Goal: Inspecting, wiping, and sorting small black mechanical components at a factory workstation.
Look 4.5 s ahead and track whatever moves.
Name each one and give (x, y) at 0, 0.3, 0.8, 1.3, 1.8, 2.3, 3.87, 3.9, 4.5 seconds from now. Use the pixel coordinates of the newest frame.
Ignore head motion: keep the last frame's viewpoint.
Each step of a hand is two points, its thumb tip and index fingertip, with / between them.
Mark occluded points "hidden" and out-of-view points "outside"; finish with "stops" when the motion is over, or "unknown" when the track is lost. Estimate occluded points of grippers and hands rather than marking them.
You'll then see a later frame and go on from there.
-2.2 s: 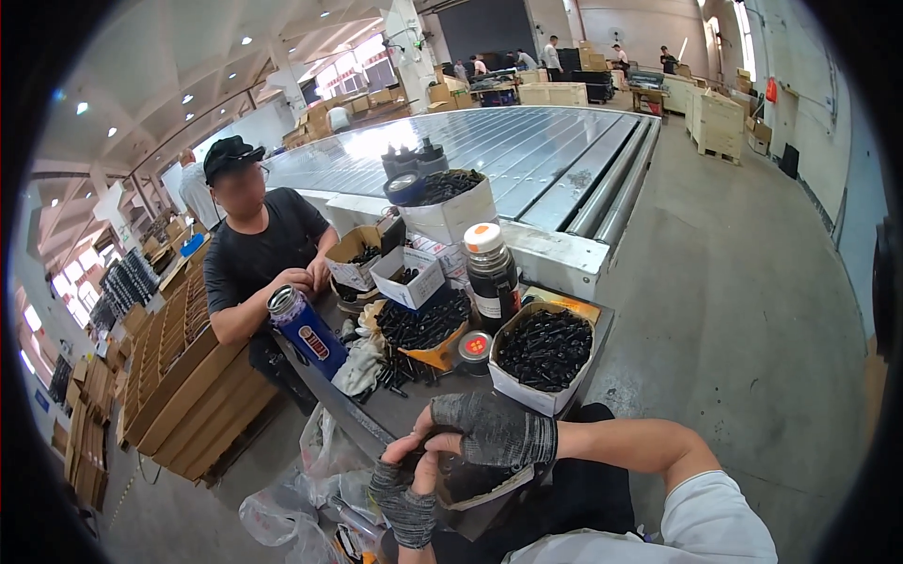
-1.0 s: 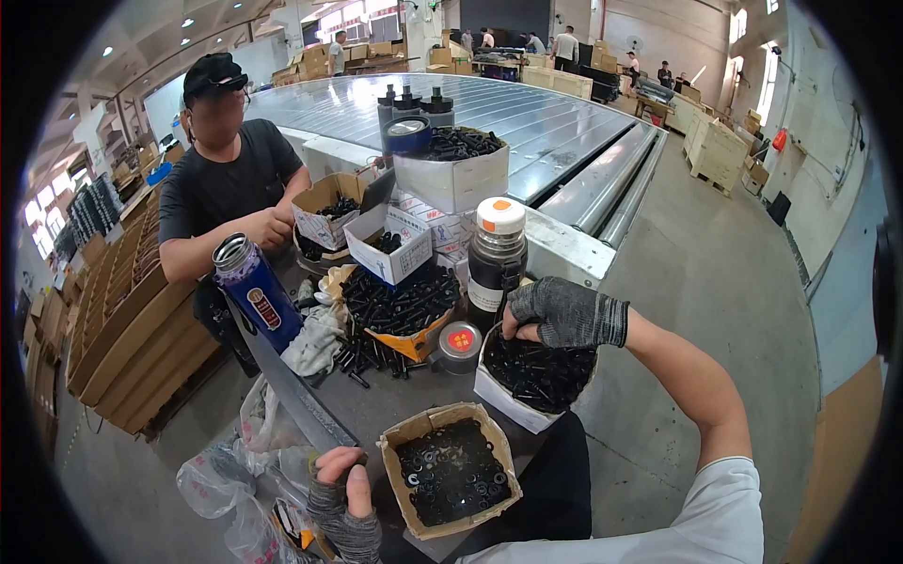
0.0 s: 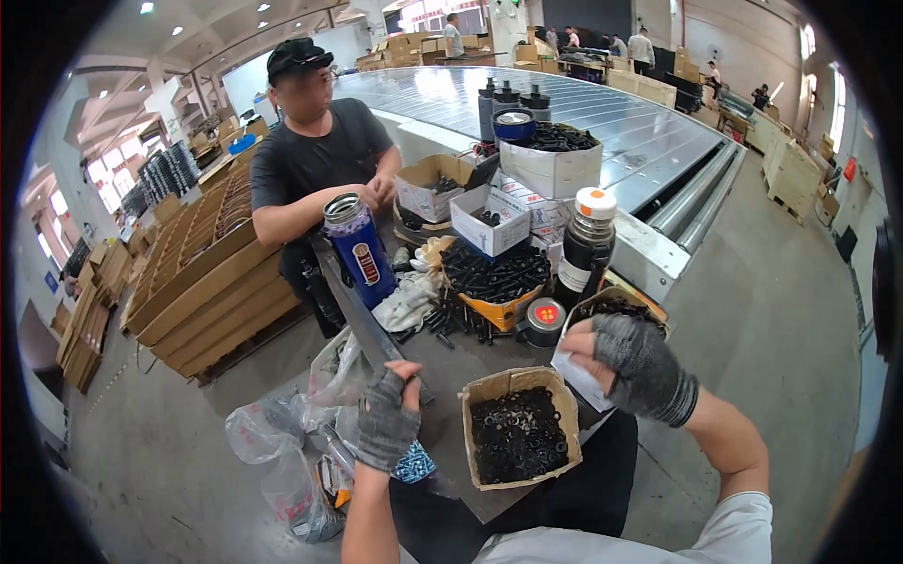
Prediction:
black bolt: hidden hidden hidden hidden hidden (533, 502) (594, 426) stops
left hand: (412, 382)/(414, 369) (429, 349)/(437, 331) (427, 338)/(432, 329) (431, 354)/(431, 341) (426, 351)/(425, 340) (524, 511)/(531, 499) (519, 458)/(530, 430) (520, 458)/(530, 427) (525, 435)/(532, 424)
right hand: (583, 359)/(566, 348) (541, 431)/(499, 414) (544, 409)/(508, 387) (590, 431)/(550, 411) (575, 512)/(558, 518) (528, 510)/(520, 483) (598, 429)/(605, 417) (598, 432)/(605, 420) (597, 427)/(594, 417)

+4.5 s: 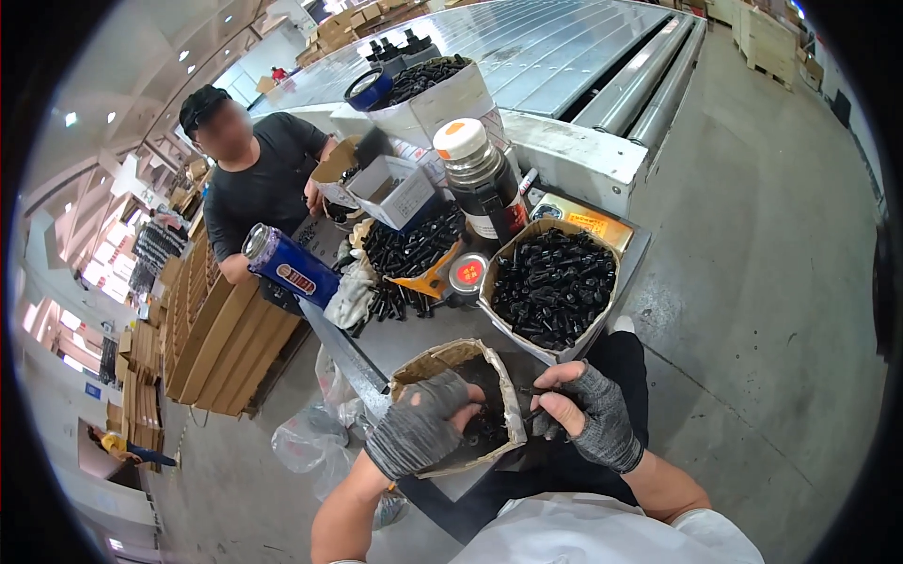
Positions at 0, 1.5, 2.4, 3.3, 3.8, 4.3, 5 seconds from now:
black bolt: (539, 391) (474, 379) (492, 364) (493, 349) (473, 346) (477, 328) (463, 348)
left hand: (474, 411)/(480, 398) (444, 386)/(445, 367) (448, 400)/(453, 376) (471, 421)/(471, 414) (459, 392)/(456, 382) (473, 393)/(478, 379) (435, 352)/(437, 338)
right hand: (546, 396)/(544, 383) (480, 387)/(481, 371) (497, 375)/(483, 359) (502, 365)/(495, 341) (483, 360)/(480, 338) (484, 342)/(482, 322) (484, 351)/(476, 337)

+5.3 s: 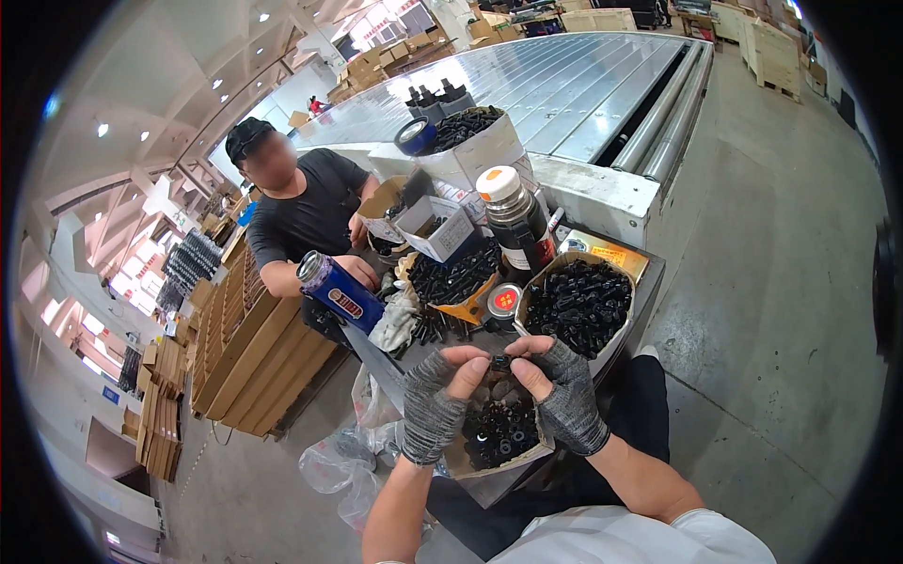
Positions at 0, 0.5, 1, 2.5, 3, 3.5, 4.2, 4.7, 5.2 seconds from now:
black bolt: (499, 361) (503, 363) (484, 367) (473, 377) (481, 382) (473, 370) (480, 376) hidden hidden
left hand: (483, 361)/(481, 353) (485, 359)/(484, 370) (468, 364)/(474, 362) (469, 387)/(469, 381) (474, 386)/(473, 380) (472, 376)/(469, 370) (472, 383)/(477, 368) (471, 392)/(472, 384) (510, 308)/(511, 300)
right hand: (517, 363)/(510, 351) (518, 364)/(514, 352) (500, 368)/(495, 355) (486, 399)/(483, 375) (495, 401)/(487, 370) (485, 379)/(476, 348) (489, 387)/(488, 363) (494, 438)/(486, 413) (532, 481)/(528, 471)

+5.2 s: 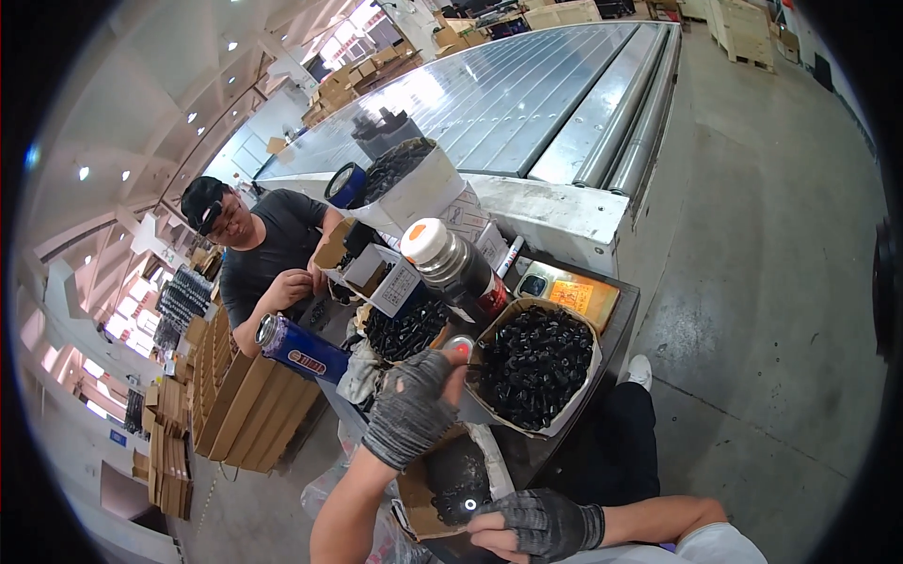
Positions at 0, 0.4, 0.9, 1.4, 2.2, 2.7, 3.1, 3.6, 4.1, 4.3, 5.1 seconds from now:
left hand: (457, 370)/(458, 361) (489, 368)/(488, 358) (488, 362)/(498, 347) (426, 448)/(427, 432) (487, 486)/(503, 463) (397, 400)/(387, 384) (413, 384)/(397, 365) (408, 374)/(394, 362) (403, 377)/(393, 366) (400, 378)/(391, 369) (399, 467)/(401, 461)
right hand: (485, 547)/(476, 543) (502, 554)/(491, 544) (496, 548)/(487, 544) (505, 541)/(492, 535) (518, 517)/(504, 519) (470, 491)/(454, 472) (465, 491)/(454, 476) (457, 495)/(451, 476) (449, 495)/(449, 475) (444, 491)/(444, 472) (425, 465)/(420, 445)

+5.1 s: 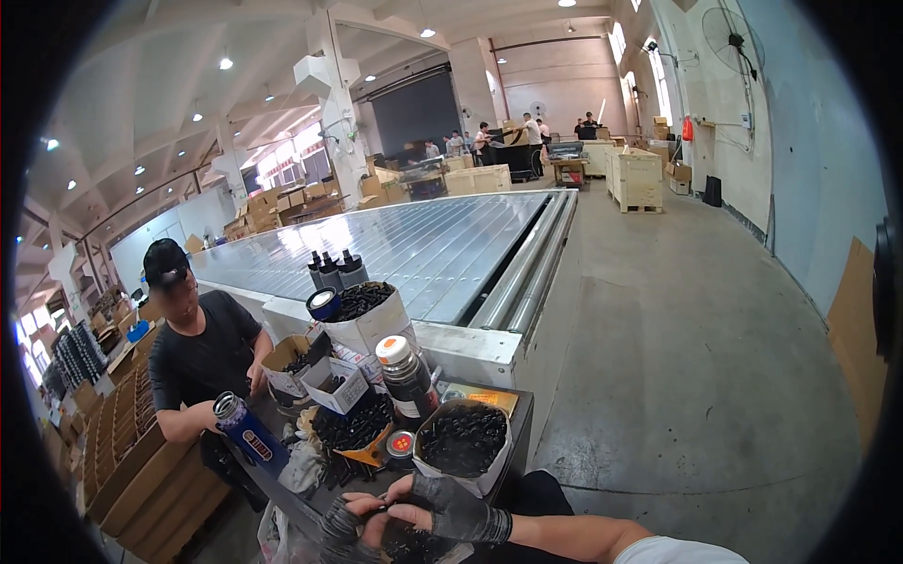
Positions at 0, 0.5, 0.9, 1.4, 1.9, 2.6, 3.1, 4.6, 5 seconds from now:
black bolt: (385, 505) (392, 502) (414, 497) (442, 489) (494, 502) (450, 502) (423, 499) (419, 494) (421, 478)
left hand: (377, 509)/(379, 502) (384, 505)/(378, 498) (400, 505)/(393, 499) (411, 523)/(403, 502) (422, 553)/(424, 533) (411, 513)/(408, 505) (396, 507)/(395, 500) (399, 486)/(395, 480) (404, 499)/(401, 489)
right hand: (396, 511)/(388, 497) (399, 512)/(389, 495) (415, 512)/(403, 494) (448, 493)/(441, 480) (497, 507)/(498, 496) (454, 509)/(452, 497) (430, 508)/(428, 496) (431, 494)/(419, 497) (434, 480)/(430, 477)

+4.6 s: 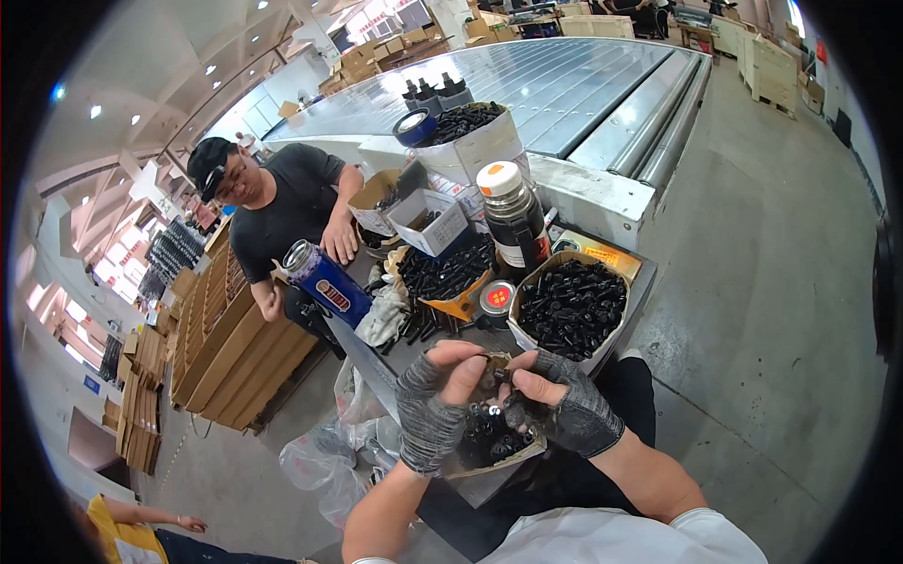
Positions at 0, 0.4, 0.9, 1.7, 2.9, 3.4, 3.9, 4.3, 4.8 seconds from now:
black bolt: (504, 372) (511, 349) (511, 347) (521, 345) (548, 373) (544, 390) (534, 396) (537, 393) (542, 398)
left hand: (480, 362)/(478, 352) (484, 379)/(482, 365) (487, 376)/(485, 366) (495, 381)/(499, 368) (501, 442)/(506, 426) (496, 434)/(503, 422) (510, 401)/(513, 385) (520, 398)/(520, 386) (536, 413)/(540, 389)
right hand: (518, 376)/(503, 375) (526, 357)/(522, 349) (522, 359)/(521, 348) (530, 356)/(531, 348) (558, 385)/(559, 371) (555, 401)/(556, 390) (538, 407)/(541, 395) (546, 403)/(545, 395) (547, 409)/(540, 386)

